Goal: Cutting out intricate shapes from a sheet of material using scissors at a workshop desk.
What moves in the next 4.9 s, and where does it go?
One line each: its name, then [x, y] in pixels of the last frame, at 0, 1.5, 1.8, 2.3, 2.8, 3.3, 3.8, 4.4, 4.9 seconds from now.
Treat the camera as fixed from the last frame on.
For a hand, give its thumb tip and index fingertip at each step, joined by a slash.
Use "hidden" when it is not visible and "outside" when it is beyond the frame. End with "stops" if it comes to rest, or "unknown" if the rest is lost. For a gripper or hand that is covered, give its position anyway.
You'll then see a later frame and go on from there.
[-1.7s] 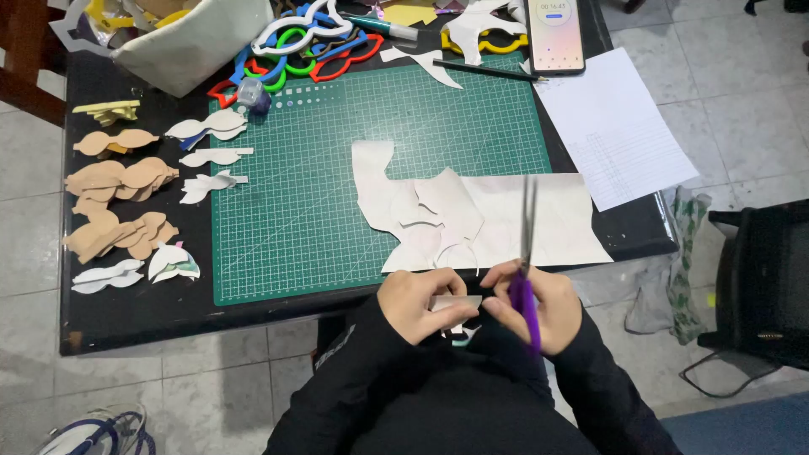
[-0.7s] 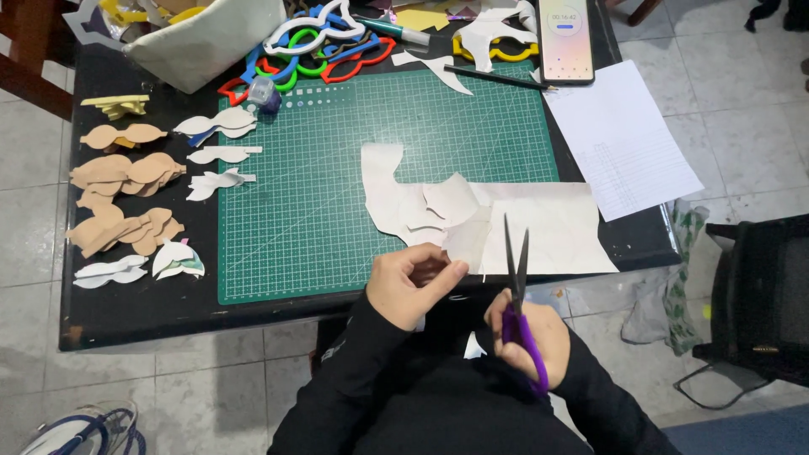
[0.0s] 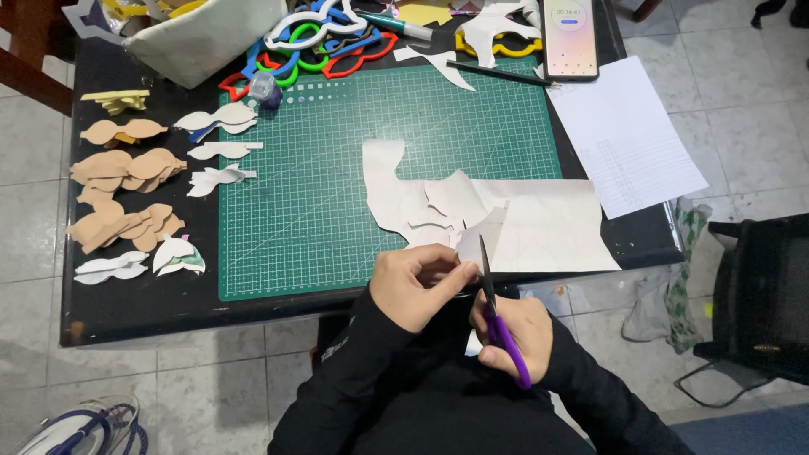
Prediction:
purple-handled scissors: [490, 307] [493, 301] [493, 299] [492, 298] [492, 298] [495, 300] [500, 300] [502, 292] [504, 292]
small white cutout piece: [480, 240] [487, 245] [489, 246] [489, 247] [491, 253] [490, 257] [492, 262] stops
left hand: [473, 265]/[464, 277] [486, 268]/[467, 284] [489, 269]/[477, 289] [486, 269]/[480, 276] [487, 266]/[479, 289] [483, 269]/[473, 272] [485, 272]/[482, 279] stops
right hand: [481, 353]/[486, 334] [478, 346]/[484, 335] [475, 341]/[482, 336] [472, 339]/[478, 338] [476, 342]/[474, 340] [480, 345]/[487, 335] [491, 349]/[505, 334] [498, 350]/[517, 332] [502, 348]/[521, 331]

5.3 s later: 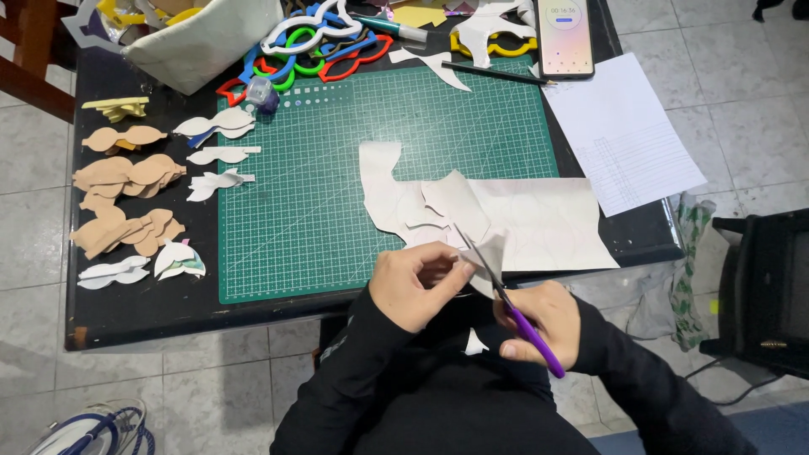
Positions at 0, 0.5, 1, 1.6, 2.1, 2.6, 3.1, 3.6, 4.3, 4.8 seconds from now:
purple-handled scissors: [501, 292] [490, 293] [489, 296] [487, 296] [495, 302] [500, 308] [497, 305] [497, 302] [497, 303] [497, 311]
small white cutout piece: [483, 264] [481, 263] [480, 266] [480, 269] [484, 275] [485, 282] [484, 284] [487, 285] [493, 285] [495, 291]
left hand: [470, 265]/[471, 266] [483, 271]/[459, 297] [481, 276]/[473, 294] [475, 268]/[473, 286] [477, 272]/[472, 286] [478, 272]/[474, 285] [479, 270]/[475, 288] [485, 273]/[482, 288] [490, 274]/[486, 287] [492, 282]/[489, 294]
right hand: [498, 350]/[513, 333] [478, 342]/[468, 339] [479, 342]/[480, 340] [475, 347]/[470, 351] [488, 350]/[497, 341] [491, 358]/[505, 349] [488, 354]/[498, 341] [482, 350]/[486, 343] [474, 340]/[476, 345] [473, 348]/[476, 353]

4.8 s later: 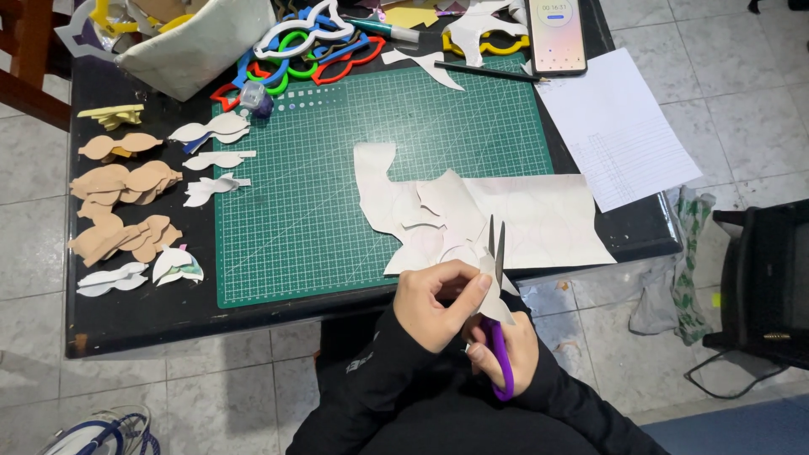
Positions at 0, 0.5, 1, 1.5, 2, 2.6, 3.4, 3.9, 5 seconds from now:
purple-handled scissors: [494, 308] [554, 304] [527, 269] [516, 279] [477, 300] [477, 299] [483, 304] stops
small white cutout piece: [490, 288] [467, 306] [465, 276] [457, 261] [450, 257] stops
left hand: [487, 279]/[485, 291] [481, 313]/[466, 314] [465, 276]/[454, 257] [462, 268]/[456, 270] [455, 259]/[447, 276] [457, 262]/[447, 281] [458, 262]/[448, 279] [461, 257]/[444, 286] [462, 261]/[437, 291]
right hand: [471, 345]/[475, 351] [515, 330]/[510, 329] [488, 286]/[485, 290] [491, 317]/[481, 314] [451, 342]/[462, 331] [454, 340]/[466, 334] [460, 344]/[477, 341] [462, 341]/[474, 335] [467, 342]/[484, 338]

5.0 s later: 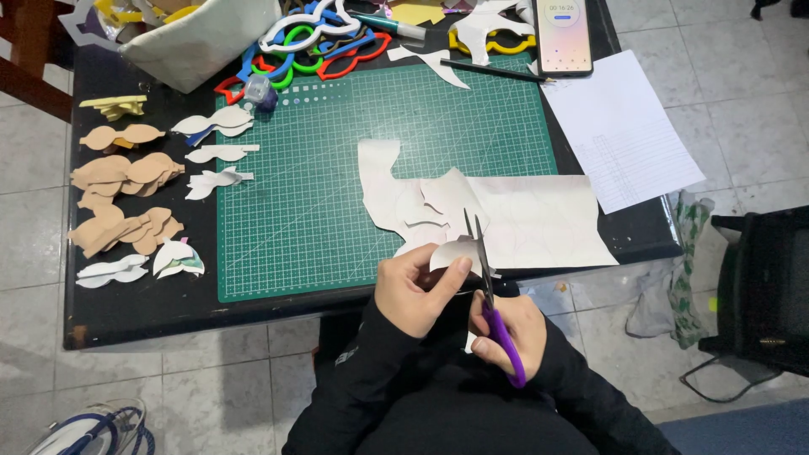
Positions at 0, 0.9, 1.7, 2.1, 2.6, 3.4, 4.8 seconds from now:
small white cutout piece: [456, 255] [461, 263] [463, 267] [463, 271] [465, 279] [468, 282] [479, 282]
left hand: [468, 260]/[441, 290] [471, 269]/[437, 296] [470, 264]/[434, 297] [469, 266]/[459, 292] [473, 276]/[477, 286] [475, 277]/[470, 299] [474, 269]/[475, 275]
right hand: [471, 342]/[487, 337] [482, 345]/[500, 334] [480, 348]/[492, 330] [483, 347]/[502, 333] [490, 352]/[499, 333] [492, 351]/[512, 336] [481, 350]/[495, 337]

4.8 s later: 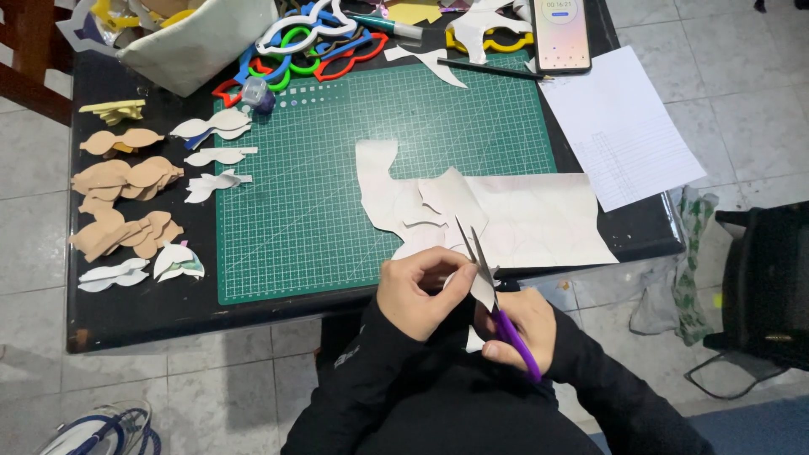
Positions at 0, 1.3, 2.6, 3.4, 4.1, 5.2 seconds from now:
purple-handled scissors: [494, 303] [545, 320] [550, 303] [542, 279] [535, 234] [490, 270]
small white cutout piece: [478, 281] [410, 310] [170, 265] stops
jagged white sheet offcut: [453, 214] [453, 214] [453, 214] [461, 221] [442, 219] [429, 239]
left hand: [472, 267]/[473, 273] [398, 298]/[405, 293] [372, 222]/[345, 194] [439, 200]/[433, 205] [465, 257]/[457, 255] [466, 254]/[433, 224]
right hand: [481, 349]/[495, 335] [518, 359]/[522, 348] [511, 333]/[524, 331] [501, 305]/[505, 309] [488, 248]/[489, 247] [470, 314]/[471, 299]

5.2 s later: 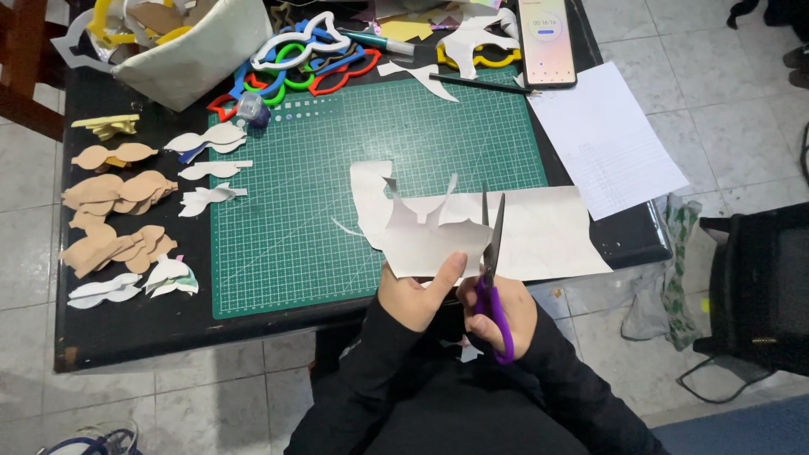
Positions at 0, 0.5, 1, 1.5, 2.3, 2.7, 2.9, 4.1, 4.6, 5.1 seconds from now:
purple-handled scissors: [488, 276] [492, 279] [497, 283] [489, 294] [493, 300] [494, 300] [495, 300] [494, 296] stops
jagged white sheet offcut: [432, 245] [439, 249] [436, 247] [444, 216] [455, 223] [455, 222] [457, 224] [472, 220] stops
left hand: [465, 260]/[431, 231] [477, 264]/[445, 243] [481, 258]/[447, 242] [458, 247]/[459, 244] [454, 273]/[443, 286] [456, 271]/[442, 285] [455, 271]/[442, 285] [467, 264]/[462, 282] [479, 269]/[466, 285] [475, 267]/[466, 286]
right hand: [469, 320]/[470, 305] [474, 325]/[469, 320] [471, 321]/[484, 314] [466, 328]/[480, 330] [483, 353]/[494, 328] [485, 350]/[501, 326] [485, 351]/[503, 328] [479, 345]/[496, 328] [482, 351]/[479, 328] [469, 338]/[475, 323]

